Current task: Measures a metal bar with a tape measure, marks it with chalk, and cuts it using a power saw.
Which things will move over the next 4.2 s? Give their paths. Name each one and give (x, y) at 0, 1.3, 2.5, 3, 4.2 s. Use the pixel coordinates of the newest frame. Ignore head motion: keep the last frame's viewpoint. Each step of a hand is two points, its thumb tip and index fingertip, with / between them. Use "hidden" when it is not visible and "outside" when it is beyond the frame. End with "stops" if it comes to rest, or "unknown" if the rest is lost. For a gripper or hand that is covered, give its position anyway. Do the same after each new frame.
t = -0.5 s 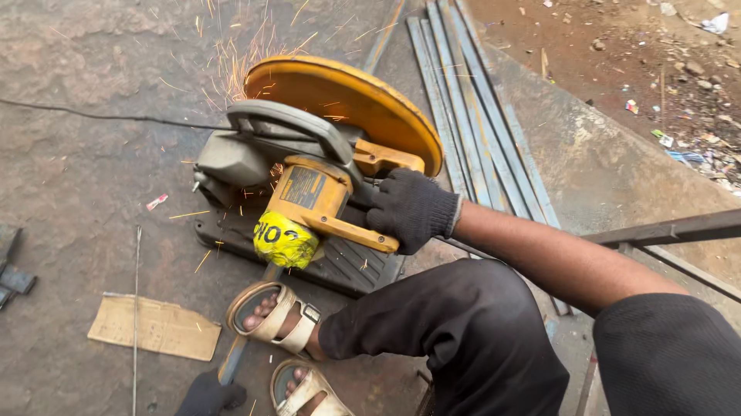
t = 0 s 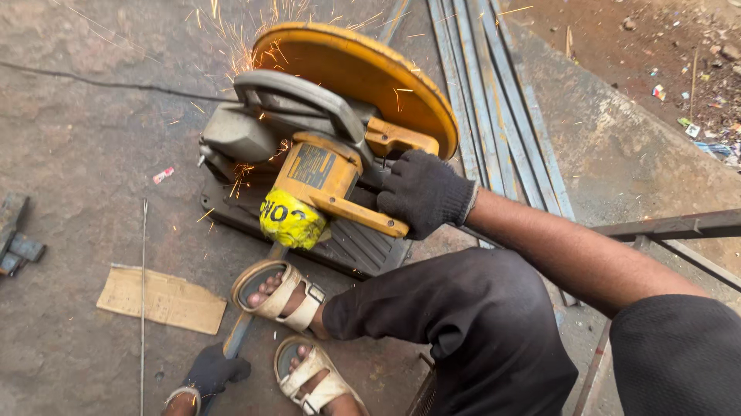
yellow chop saw: (336, 150) (325, 160) stops
long flat steel bar: (276, 254) (248, 318) stops

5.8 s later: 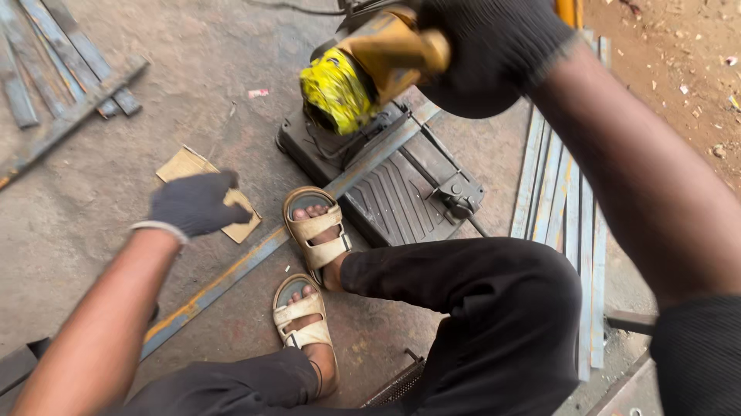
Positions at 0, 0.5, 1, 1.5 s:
yellow chop saw: (399, 58) (369, 24) (437, 36) (437, 36)
left hand: (246, 222)/(230, 190) (234, 284)/(193, 236) (183, 272)/(165, 271) (131, 327)/(100, 319)
right hand: (427, 84)/(426, 47) (388, 11)/outside (513, 125)/(513, 121) (465, 99)/(463, 96)

